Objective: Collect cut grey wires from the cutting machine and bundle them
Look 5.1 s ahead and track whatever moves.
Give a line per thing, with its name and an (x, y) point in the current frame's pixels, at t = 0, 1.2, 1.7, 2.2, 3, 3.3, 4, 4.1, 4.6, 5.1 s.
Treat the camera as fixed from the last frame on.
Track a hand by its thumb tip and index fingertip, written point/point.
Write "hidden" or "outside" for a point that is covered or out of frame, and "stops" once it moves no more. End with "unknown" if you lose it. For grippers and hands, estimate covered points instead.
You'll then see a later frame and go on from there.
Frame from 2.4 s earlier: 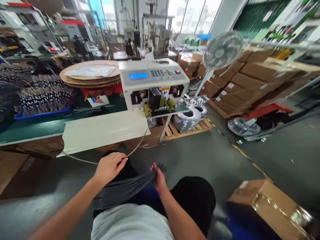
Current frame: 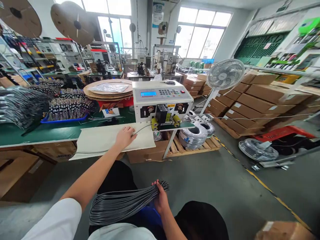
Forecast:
bundle of grey wires: (127, 203) (135, 200) (126, 201) (127, 203) (124, 204) (126, 202) (133, 201) (133, 202) (125, 204) (125, 204)
cut grey wire: (113, 147) (105, 186) (76, 193) hidden hidden hidden hidden hidden hidden hidden
cut grey wire: hidden hidden (131, 141) (131, 141) (112, 142) (118, 164) (112, 182) (111, 183) hidden hidden
left hand: (136, 134)/(134, 132) (136, 195)/(133, 195) (92, 198)/(96, 193) unknown

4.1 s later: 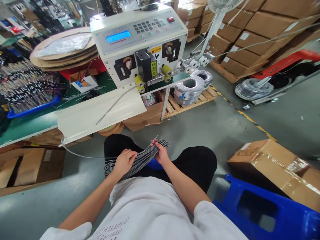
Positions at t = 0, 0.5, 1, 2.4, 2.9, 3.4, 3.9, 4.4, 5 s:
bundle of grey wires: (138, 162) (130, 166) (131, 165) (135, 162) (139, 161) (131, 164) (131, 163) (129, 167) (138, 160)
cut grey wire: (115, 103) (115, 103) (115, 103) (96, 148) (106, 156) (87, 166) hidden hidden hidden
cut grey wire: hidden hidden hidden hidden (102, 123) (102, 123) (102, 123) (108, 107) (127, 155)

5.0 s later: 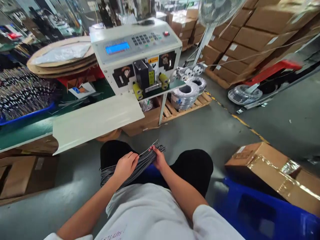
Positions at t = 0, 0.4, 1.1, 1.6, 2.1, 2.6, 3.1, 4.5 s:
bundle of grey wires: (136, 167) (133, 174) (136, 172) (129, 173) (130, 171) (130, 171) (134, 170) (129, 171)
cut grey wire: hidden hidden (103, 111) (89, 125) (87, 125) (97, 146) (97, 169) hidden
left hand: (136, 158)/(137, 158) (138, 164)/(139, 162) (142, 162)/(142, 152) (118, 114)/(111, 104) (110, 114)/(112, 113) (110, 142)/(112, 138) (128, 169)/(129, 168) (128, 103)/(126, 93)

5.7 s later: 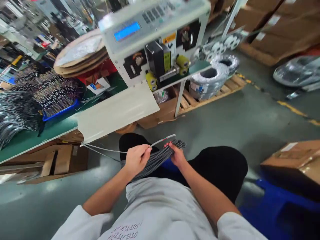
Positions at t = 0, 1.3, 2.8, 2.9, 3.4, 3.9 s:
bundle of grey wires: (151, 162) (149, 162) (153, 174) (152, 175) (144, 178) (145, 177)
cut grey wire: (122, 152) (134, 164) (123, 168) (121, 170) (118, 169) (117, 170)
left hand: (148, 149)/(150, 149) (167, 176)/(168, 181) (150, 177)/(152, 183) (151, 179)/(156, 180) (154, 175)/(162, 173) (154, 173)/(161, 175)
right hand: (169, 145)/(170, 144) (169, 145)/(170, 144) (169, 169)/(170, 166) (167, 169)/(167, 167) stops

